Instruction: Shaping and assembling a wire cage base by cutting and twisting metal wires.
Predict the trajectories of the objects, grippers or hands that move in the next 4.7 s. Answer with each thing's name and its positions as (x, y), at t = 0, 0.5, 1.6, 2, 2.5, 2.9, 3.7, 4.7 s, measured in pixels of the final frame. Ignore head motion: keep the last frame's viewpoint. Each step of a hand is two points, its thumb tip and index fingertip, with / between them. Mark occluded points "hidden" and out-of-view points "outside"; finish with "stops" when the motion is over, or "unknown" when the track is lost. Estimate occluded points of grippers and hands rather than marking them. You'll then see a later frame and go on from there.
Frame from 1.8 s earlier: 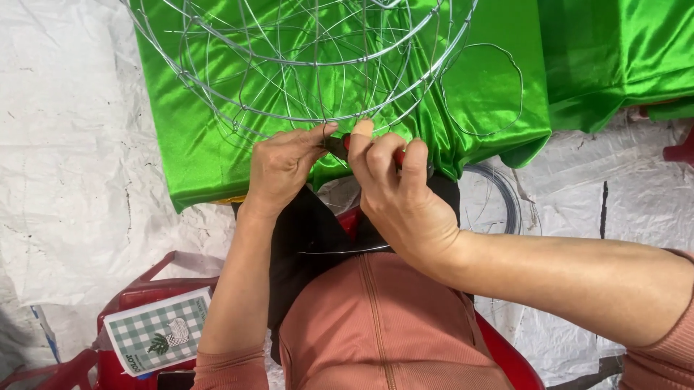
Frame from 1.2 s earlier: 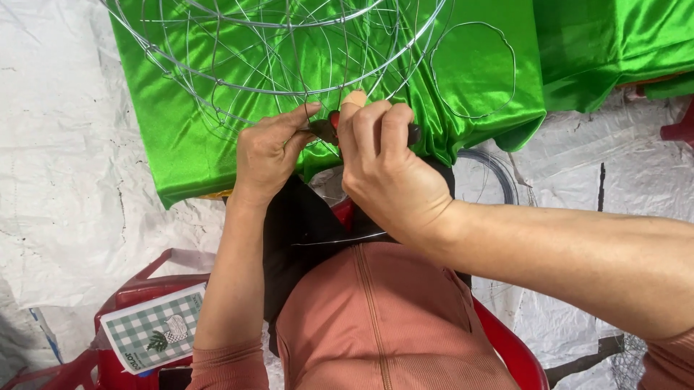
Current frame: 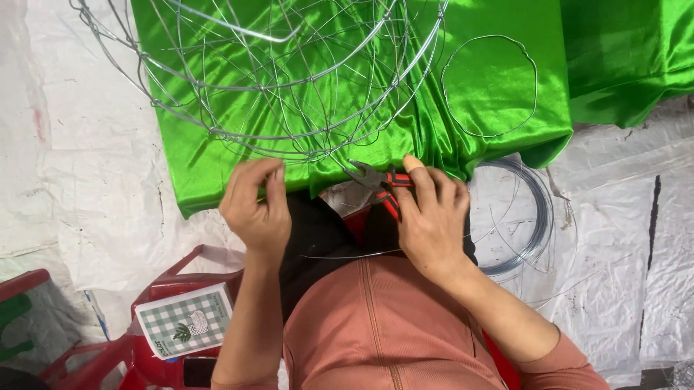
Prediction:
red and black pliers: (388, 184) (380, 160) (337, 157) (336, 162) (486, 85) (464, 140) (283, 205) (289, 214)
round wire cage frame: (276, 54) (275, 63) (266, 80) (260, 76) (264, 71) (264, 71) (275, 75) (274, 75)
left hand: (284, 167)/(287, 162) (346, 189)/(319, 152) (350, 177)/(319, 146) (341, 172)/(317, 136) (290, 175)/(289, 165) (244, 170)/(233, 130) (281, 122)/(267, 120) (280, 123)/(269, 134)
right hand: (399, 202)/(396, 189) (413, 163)/(388, 129) (376, 153)/(367, 118) (386, 161)/(370, 126) (485, 123)/(494, 100) (450, 179)/(456, 136) (315, 263)/(306, 241) (329, 266)/(326, 244)

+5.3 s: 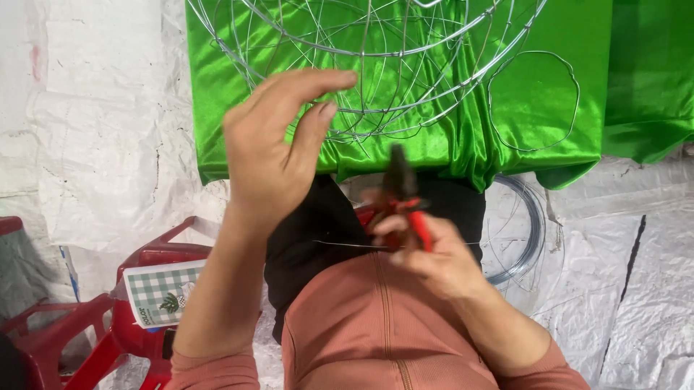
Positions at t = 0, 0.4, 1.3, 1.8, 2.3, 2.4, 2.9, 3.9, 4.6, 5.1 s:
red and black pliers: (406, 206) (541, 98) (533, 108) stops
round wire cage frame: (363, 46) (363, 46) (345, 39) (351, 31) (351, 42) (357, 50) (348, 45) (353, 42) (356, 38) (356, 27)
left hand: (327, 102)/(344, 88) (316, 161)/(307, 136) (325, 129)/(318, 129) (338, 146)/(340, 125) (337, 140)/(340, 146) (339, 143)/(341, 142) (343, 140)/(342, 143) (316, 155)/(318, 137) (327, 156)/(330, 139) (396, 112)/(374, 87)
right hand: (400, 255)/(387, 224) (526, 132)/(537, 120) (389, 123)/(379, 121) (386, 118)/(379, 120) (378, 151)/(372, 145) (379, 162)/(375, 152) (353, 137)/(344, 146) (394, 157)/(387, 149) (377, 146)/(375, 139) (402, 105)/(408, 98)

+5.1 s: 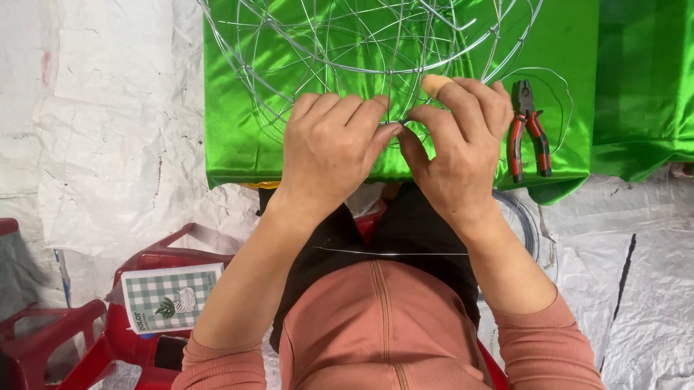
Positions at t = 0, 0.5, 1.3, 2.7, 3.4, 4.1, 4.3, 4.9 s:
round wire cage frame: (369, 49) (367, 51) (363, 21) (357, 36) (347, 26) (346, 25) (350, 27) (354, 21)
left hand: (403, 124)/(383, 102) (383, 118)/(378, 115) (375, 112)/(366, 110) (327, 168)/(323, 149) (333, 131)/(331, 135) (334, 156)/(344, 133) (344, 160)/(351, 135) (352, 143)/(350, 136)
right hand: (407, 119)/(414, 113) (405, 117)/(405, 113) (371, 71)/(385, 57) (376, 175)/(373, 161) (373, 148)/(363, 137) (370, 133)/(367, 140) (371, 135)/(366, 141) (372, 135)/(366, 146)

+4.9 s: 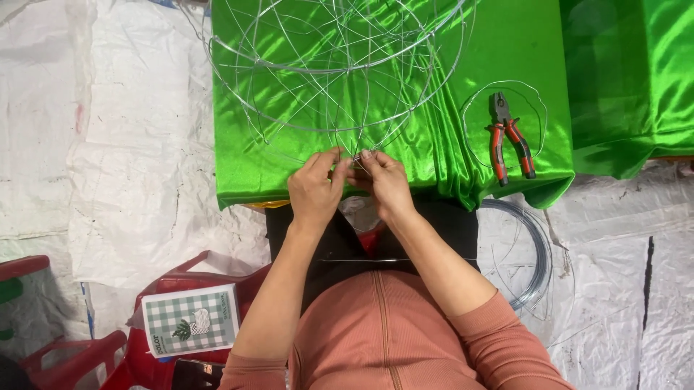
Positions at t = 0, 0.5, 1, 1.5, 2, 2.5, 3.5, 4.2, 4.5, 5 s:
round wire cage frame: (338, 54) (335, 58) (350, 58) (345, 49) (345, 51) (337, 53) (339, 49) (343, 60) (343, 60) (354, 58)
left hand: (344, 158)/(342, 152) (341, 155)/(343, 142) (352, 169)/(352, 166) (353, 169)/(352, 167) (351, 172)/(354, 169) (358, 177)/(343, 152) (365, 163)/(366, 156) (303, 178)/(299, 161) (281, 170)/(260, 150) (287, 145)/(289, 143)
right hand: (364, 151)/(359, 161) (374, 165)/(373, 162) (379, 169)/(379, 163) (379, 133)/(381, 128) (355, 135)/(367, 136) (358, 137)/(367, 137) (350, 144)/(358, 136) (414, 155)/(405, 148) (375, 185)/(368, 181) (342, 200)/(336, 195)

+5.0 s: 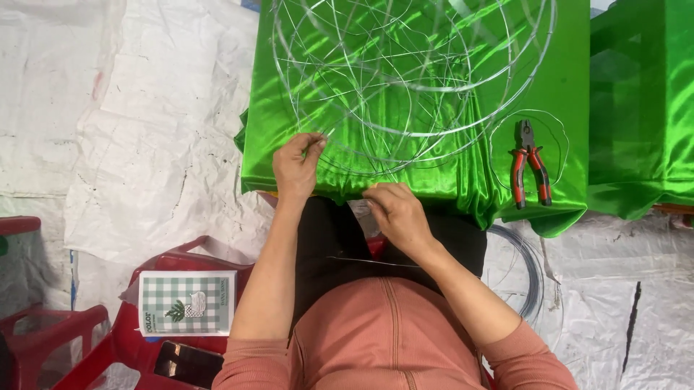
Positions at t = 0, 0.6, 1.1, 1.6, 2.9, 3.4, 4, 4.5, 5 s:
round wire cage frame: (410, 65) (412, 66) (404, 67) (418, 78) (413, 71) (410, 70) (413, 71) (412, 60) (412, 61)
left hand: (322, 140)/(324, 138) (341, 146)/(339, 141) (374, 157)/(378, 165) (367, 169)/(372, 179) (399, 182)/(404, 152) (377, 181)/(380, 150) (371, 175)/(368, 158) (364, 156)/(374, 141) (371, 158)/(373, 153)
right hand: (368, 200)/(363, 194) (368, 193)/(366, 184) (383, 170)/(378, 176) (376, 194)/(373, 194) (468, 150)/(457, 158) (462, 150)/(451, 157) (445, 182)/(446, 173) (393, 165)/(384, 156) (379, 169)/(378, 156)

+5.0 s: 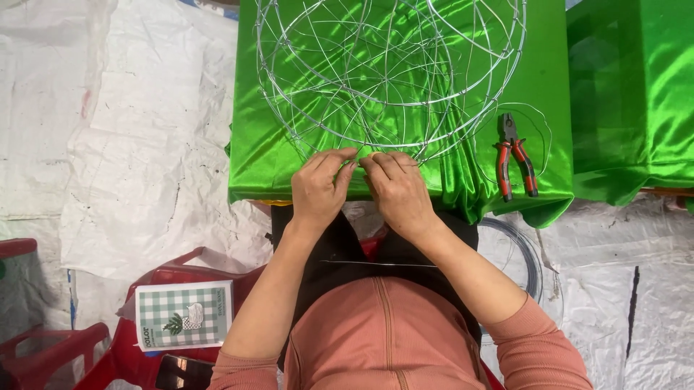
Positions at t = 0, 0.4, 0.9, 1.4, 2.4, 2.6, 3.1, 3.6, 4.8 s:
red and black pliers: (512, 152) (512, 152) (512, 152) (512, 152) (519, 147) (542, 158) (393, 213) (370, 175) (425, 201)
round wire cage frame: (388, 63) (389, 63) (389, 64) (388, 67) (388, 67) (388, 67) (390, 82) (386, 75) (396, 46)
left hand: (355, 161)/(356, 155) (351, 156)/(344, 146) (379, 142)/(364, 128) (348, 137)/(344, 122) (344, 139)/(355, 125) (349, 136)/(359, 121) (387, 113)/(380, 129) (378, 96)/(370, 113) (358, 116)/(372, 97)
right hand: (364, 171)/(362, 159) (364, 176)/(358, 170) (410, 125)/(398, 124) (512, 149)/(513, 142) (516, 155)/(522, 158) (548, 157)/(544, 160) (407, 255)/(397, 238) (379, 221)/(372, 206) (418, 241)/(405, 224)

